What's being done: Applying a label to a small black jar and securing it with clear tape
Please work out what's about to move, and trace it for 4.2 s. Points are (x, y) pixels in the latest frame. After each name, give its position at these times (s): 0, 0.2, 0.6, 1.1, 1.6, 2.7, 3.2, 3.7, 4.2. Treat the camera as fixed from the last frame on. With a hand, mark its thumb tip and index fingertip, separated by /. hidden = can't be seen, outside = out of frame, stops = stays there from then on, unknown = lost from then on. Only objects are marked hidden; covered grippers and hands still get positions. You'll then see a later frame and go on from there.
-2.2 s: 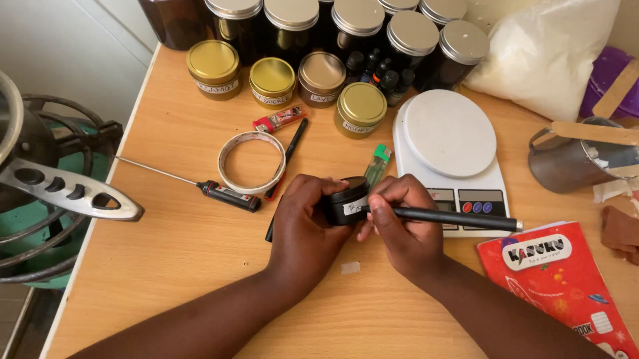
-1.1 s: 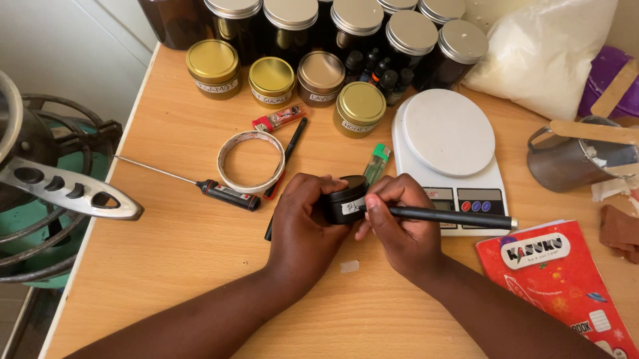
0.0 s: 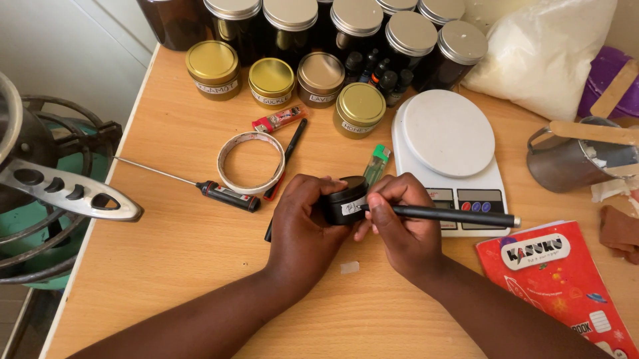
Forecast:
small black jar: (344, 200) (345, 201) (344, 200) (345, 201) (345, 201) (344, 200) (326, 183) (345, 201) (344, 202)
black pen with silver end: (442, 215) (439, 217) (442, 217) (440, 217) (443, 218) (443, 217) (369, 199) (441, 242) (436, 229)
white handwritten label: (353, 206) (353, 208) (353, 207) (354, 208) (354, 208) (354, 205) (328, 182) (350, 208) (347, 211)
left hand: (353, 214)/(344, 188) (354, 215)/(345, 189) (354, 214)/(343, 188) (355, 216)/(345, 191) (353, 217)/(344, 191) (359, 218)/(342, 189) (346, 199)/(312, 172) (337, 222)/(344, 189) (349, 214)/(341, 196)
right hand: (375, 198)/(376, 211) (370, 200)/(372, 210) (375, 197)/(377, 208) (374, 198)/(376, 210) (373, 196)/(376, 209) (375, 195)/(378, 210) (348, 230)/(386, 245) (380, 215)/(374, 214) (376, 203)/(374, 216)

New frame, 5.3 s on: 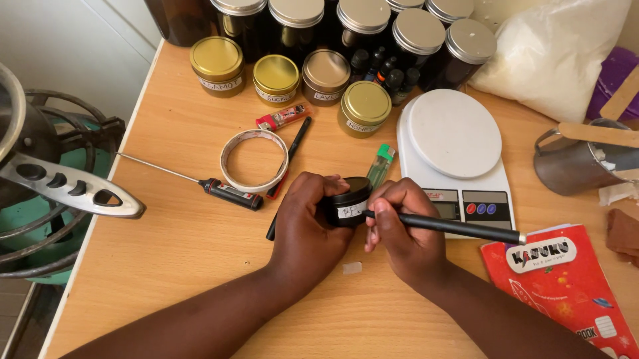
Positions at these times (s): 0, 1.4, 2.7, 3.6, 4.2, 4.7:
small black jar: (347, 201) (347, 202) (342, 202) (340, 214) (348, 216) (369, 352)
black pen with silver end: (444, 225) (445, 230) (357, 266) stops
white handwritten label: (351, 210) (351, 211) (361, 186) (362, 204) (372, 198) (441, 166)
left hand: (357, 212)/(343, 196) (359, 212)/(343, 195) (331, 196)/(347, 181) (334, 206)/(351, 179) (347, 212)/(357, 181) outside/(405, 322)
right hand: (379, 202)/(377, 217) (377, 202)/(375, 219) (396, 210)/(386, 180) (371, 207)/(368, 202) (380, 218)/(383, 218) (452, 168)/(462, 175)

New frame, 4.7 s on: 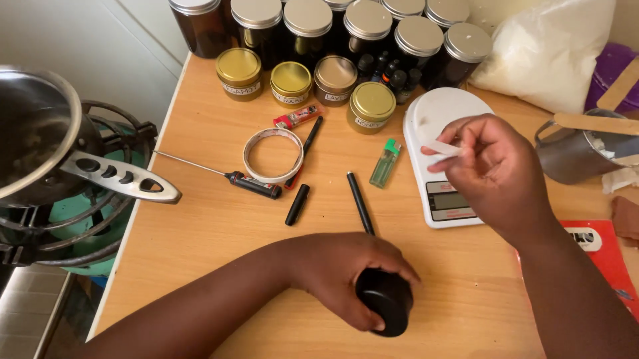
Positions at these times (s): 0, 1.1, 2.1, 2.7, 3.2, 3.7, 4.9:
small black jar: (384, 301) (341, 165) stops
white handwritten label: (444, 152) (373, 184) (365, 188) hidden hidden hidden (373, 192)
small translucent piece of tape: (366, 251) (366, 251) hidden hidden hidden hidden (381, 206)
left hand: (378, 327)/(417, 291) (373, 183)/(367, 173) (363, 191)/(370, 180) (351, 184)/(362, 176) (349, 183)/(360, 175) (349, 182)/(360, 176) (371, 200)/(373, 191)
right hand: (455, 153)/(463, 158) (381, 202)/(382, 193) (366, 257)/(344, 250) (374, 253)/(358, 259) (382, 251)/(368, 262) (379, 251)/(372, 262) (384, 200)/(383, 195)

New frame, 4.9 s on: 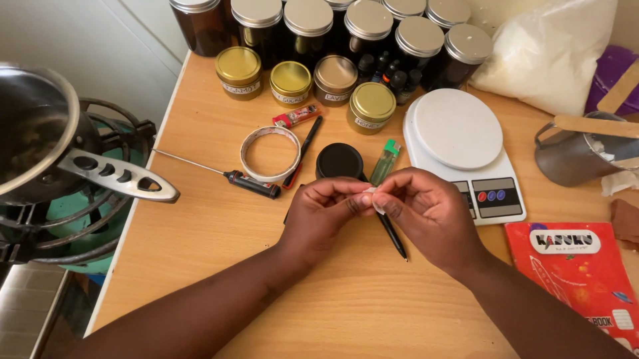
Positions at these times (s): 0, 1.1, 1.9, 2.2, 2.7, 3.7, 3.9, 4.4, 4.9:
small black jar: (339, 165) (339, 165) (339, 165) (339, 165) (339, 165) (359, 192) (355, 194) (350, 174) (350, 174)
black pen with silver end: (385, 221) (385, 221) (385, 221) (385, 221) (385, 221) (398, 165) (367, 157) (356, 146) (360, 146)
roll of white tape: (271, 155) (271, 155) (271, 155) (271, 155) (271, 155) (271, 155) (271, 155) (274, 147) (342, 158)
white handwritten label: (370, 191) (364, 211) hidden hidden hidden hidden hidden hidden hidden
small translucent piece of tape: (378, 206) (365, 212) hidden hidden hidden hidden hidden hidden hidden
left hand: (368, 200)/(370, 190) (366, 202)/(358, 193) (340, 201)/(358, 191) (339, 200)/(358, 194) (329, 188)/(346, 184) (363, 218)/(355, 161) (336, 186)/(331, 139) (291, 171)/(280, 163) (362, 190)/(351, 190)
right hand: (381, 200)/(380, 195) (383, 209)/(366, 213) unknown

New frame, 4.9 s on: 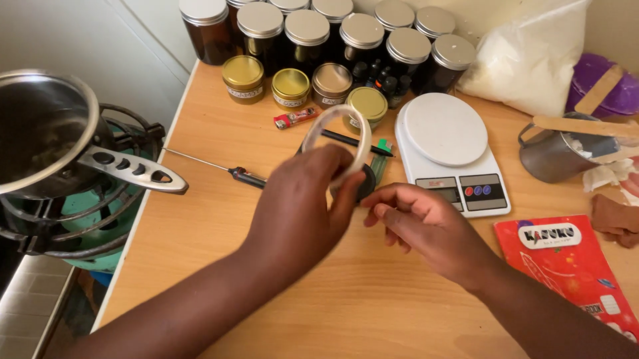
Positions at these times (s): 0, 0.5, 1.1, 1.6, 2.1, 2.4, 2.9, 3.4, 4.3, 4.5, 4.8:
roll of white tape: (336, 146) (343, 226) (329, 211) (333, 206) (344, 218) (339, 215) (336, 211) (339, 214) (333, 215) stops
left hand: (355, 175)/(346, 176) (358, 257)/(349, 245) (346, 234)/(344, 217) (340, 246)/(359, 212) (348, 251)/(365, 229) (343, 234)/(360, 217) (342, 230)/(357, 215) (343, 231)/(359, 219) (336, 229)/(357, 218) (335, 227)/(350, 216) (334, 233)/(350, 225)
right hand: (380, 210)/(366, 203) (369, 208)/(364, 179) (367, 224)/(365, 212) (365, 225)/(363, 221) (371, 219)/(376, 225) (377, 219)/(376, 224) (378, 214)/(376, 206) (374, 222)/(373, 225) (376, 228)/(380, 235) (383, 220)/(376, 222) (371, 222)/(369, 218)

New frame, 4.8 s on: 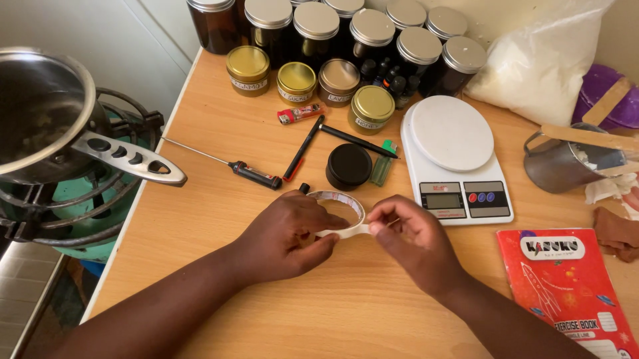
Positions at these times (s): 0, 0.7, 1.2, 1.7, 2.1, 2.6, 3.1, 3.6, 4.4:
roll of white tape: (335, 214) (330, 214) (332, 216) (333, 217) (327, 221) (324, 220) (330, 218) (332, 222) (334, 235)
left hand: (337, 237)/(354, 228) (336, 235)/(348, 235) (340, 242)/(350, 232) (337, 243)/(346, 233) (339, 249)/(318, 254) (339, 246)/(322, 253) (335, 250)/(324, 256) (352, 245)/(326, 262) (347, 256)/(323, 281)
right hand: (375, 226)/(372, 222) (364, 238)/(362, 240) (369, 229)/(363, 228) (362, 240)/(363, 238) (352, 249)/(356, 251) (353, 245)/(357, 227) (355, 246)/(351, 245) (357, 246)/(356, 244) (355, 263)/(361, 260)

